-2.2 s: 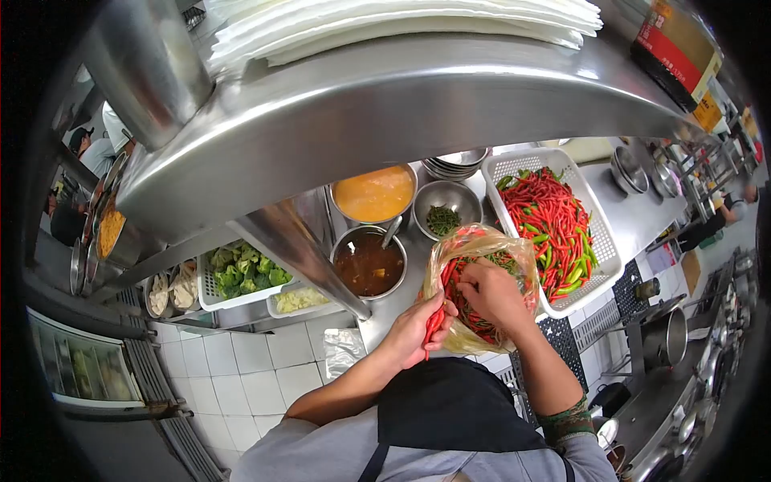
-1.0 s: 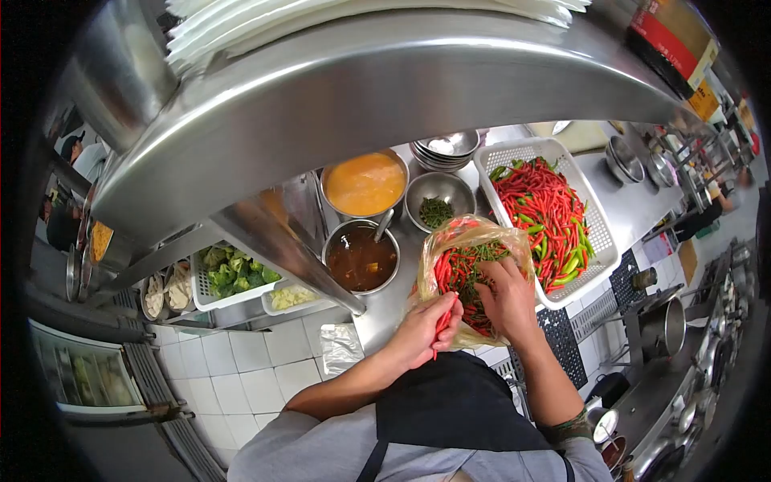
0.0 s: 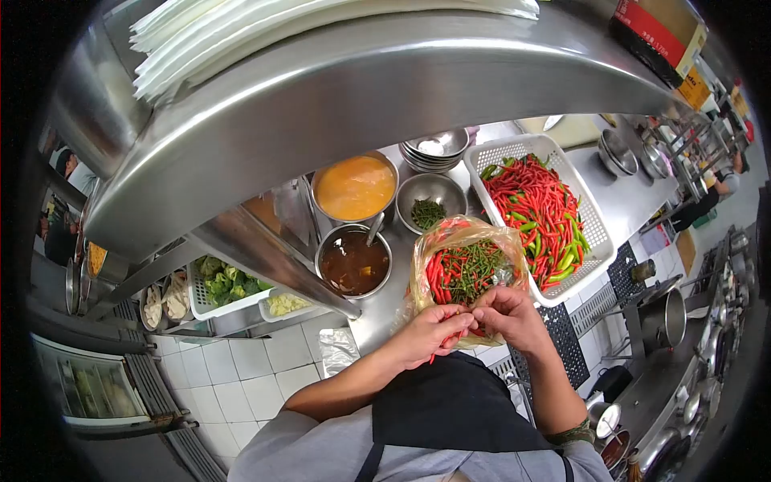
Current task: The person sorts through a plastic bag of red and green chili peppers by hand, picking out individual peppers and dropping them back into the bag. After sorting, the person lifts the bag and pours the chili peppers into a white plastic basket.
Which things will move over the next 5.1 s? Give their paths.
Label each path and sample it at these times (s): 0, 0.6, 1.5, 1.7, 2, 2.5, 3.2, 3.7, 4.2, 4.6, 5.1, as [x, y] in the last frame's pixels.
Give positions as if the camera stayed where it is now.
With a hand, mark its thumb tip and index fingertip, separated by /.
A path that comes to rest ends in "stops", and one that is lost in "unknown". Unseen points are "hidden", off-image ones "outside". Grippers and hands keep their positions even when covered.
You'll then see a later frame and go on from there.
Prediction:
handful of red chili peppers: [448, 341] [436, 333] [418, 321] [417, 320] [449, 336] [429, 333] [429, 324] [445, 326] [449, 356] [447, 350] [532, 244]
left hand: [469, 315]/[473, 325] [447, 295]/[449, 303] [422, 293]/[432, 302] [422, 288]/[434, 298] [464, 302]/[471, 321] [439, 302]/[456, 313] [439, 294]/[447, 308] [457, 295]/[466, 303] [468, 340]/[465, 354] [458, 330]/[463, 341] [541, 222]/[547, 225]
right hand: [479, 308]/[477, 305] [455, 296]/[462, 293] [435, 270]/[440, 268] [466, 270]/[474, 275] [471, 296]/[482, 300] [457, 279]/[454, 275] [450, 279]/[437, 271] [475, 322]/[469, 312] [487, 320]/[485, 322] [487, 295]/[493, 288] [494, 314]/[495, 300]

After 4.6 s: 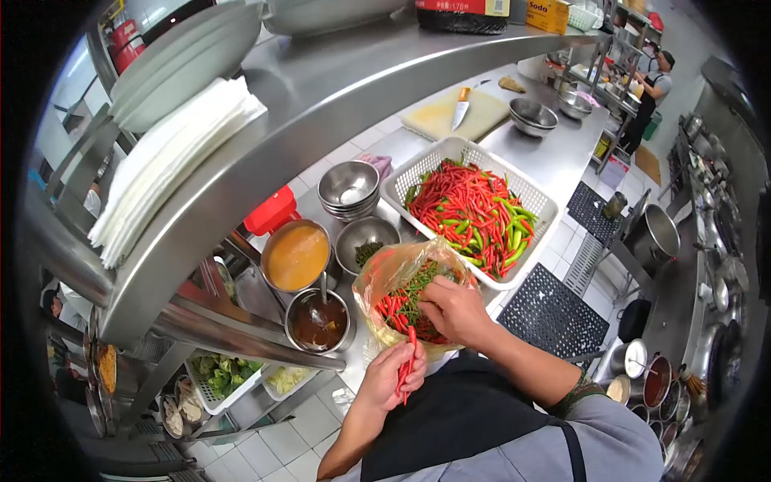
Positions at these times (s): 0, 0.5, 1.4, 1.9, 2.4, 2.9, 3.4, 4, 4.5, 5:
handful of red chili peppers: [406, 366] [449, 245] hidden hidden hidden hidden hidden hidden hidden hidden
left hand: [408, 346]/[417, 354] [450, 221]/[459, 221] [402, 267]/[390, 253] [357, 262]/[354, 263] [375, 279]/[367, 265] [358, 284]/[352, 282] [357, 296]/[351, 289] [391, 353]/[393, 343] [446, 339]/[448, 328] [433, 359]/[428, 349]
right hand: [426, 307]/[429, 298] [444, 319]/[439, 307] [439, 256]/[440, 246] [428, 237]/[429, 234] [422, 244]/[422, 241] [404, 243]/[413, 243] [403, 249]/[409, 244] [478, 283]/[474, 279] [473, 277]/[478, 273] [478, 266]/[478, 269]

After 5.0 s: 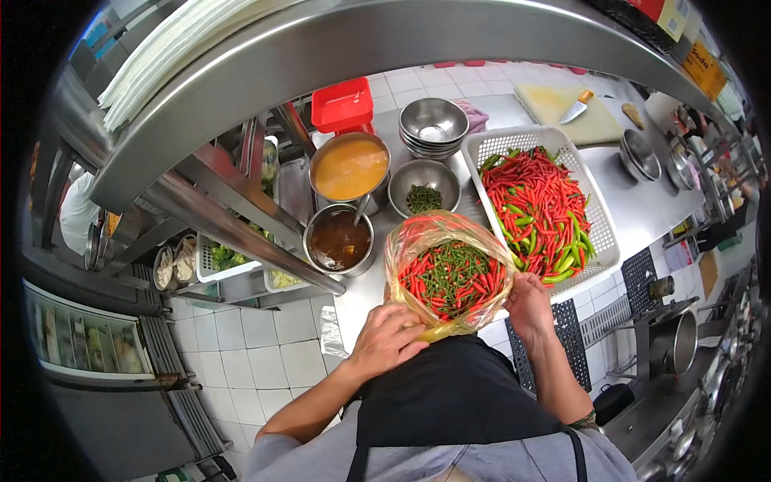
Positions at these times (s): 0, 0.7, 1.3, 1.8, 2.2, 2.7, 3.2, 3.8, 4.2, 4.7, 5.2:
left hand: [424, 337]/[425, 325] [426, 309]/[412, 319] [410, 318]/[414, 315] [400, 313]/[400, 310] [409, 305]/[409, 303] [397, 309]/[395, 297] [400, 312]/[398, 307] [415, 261]/[397, 240] [412, 216]/[406, 207] [417, 253]/[414, 234] [406, 291]/[400, 279]
right hand: [518, 271]/[516, 274] [480, 321]/[488, 325] [486, 321]/[492, 316] [488, 315]/[491, 305] [486, 308]/[489, 303] [482, 334]/[490, 326] [488, 314]/[483, 295] [469, 225]/[475, 210] [477, 202]/[479, 193] [447, 275]/[440, 256] [460, 251]/[451, 240]

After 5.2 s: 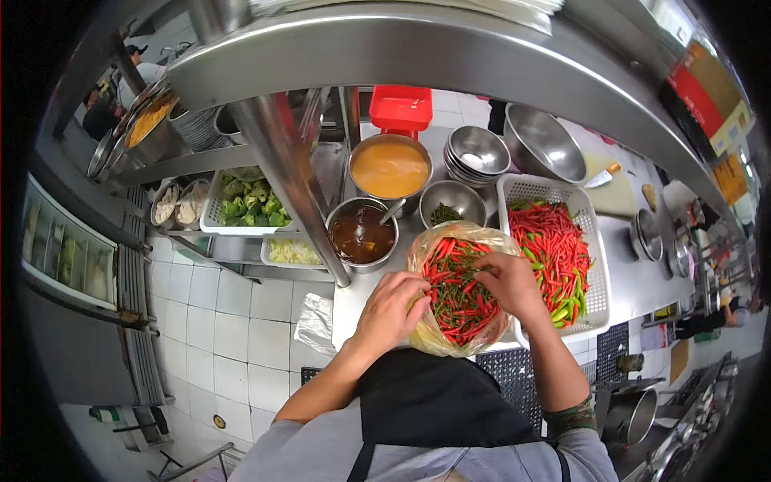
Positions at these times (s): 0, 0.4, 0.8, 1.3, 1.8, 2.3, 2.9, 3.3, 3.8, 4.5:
plastic bag of chili peppers: [460, 288] [460, 285] [460, 285] [460, 285] [465, 287] [463, 290] [461, 290] [459, 293] [457, 308] [634, 264]
bunch of green chili stems: [472, 271] [483, 266] [511, 238] [446, 208] hidden hidden hidden hidden hidden hidden
left hand: [428, 301]/[425, 288] [461, 294]/[454, 270] [471, 290]/[464, 262] [456, 300]/[451, 279] [438, 297]/[434, 255] [422, 296]/[432, 257] [402, 275]/[401, 261] [406, 255]/[417, 267] [398, 273]/[416, 275] [608, 228]/[617, 247]
right hand: [484, 277]/[479, 264] [496, 265]/[495, 258] [521, 235]/[521, 228] [478, 188]/[481, 176] [463, 333]/[468, 267] [460, 324]/[459, 265] [479, 322]/[490, 279] [492, 324]/[509, 323] [526, 320]/[514, 324] [700, 246]/[686, 248]

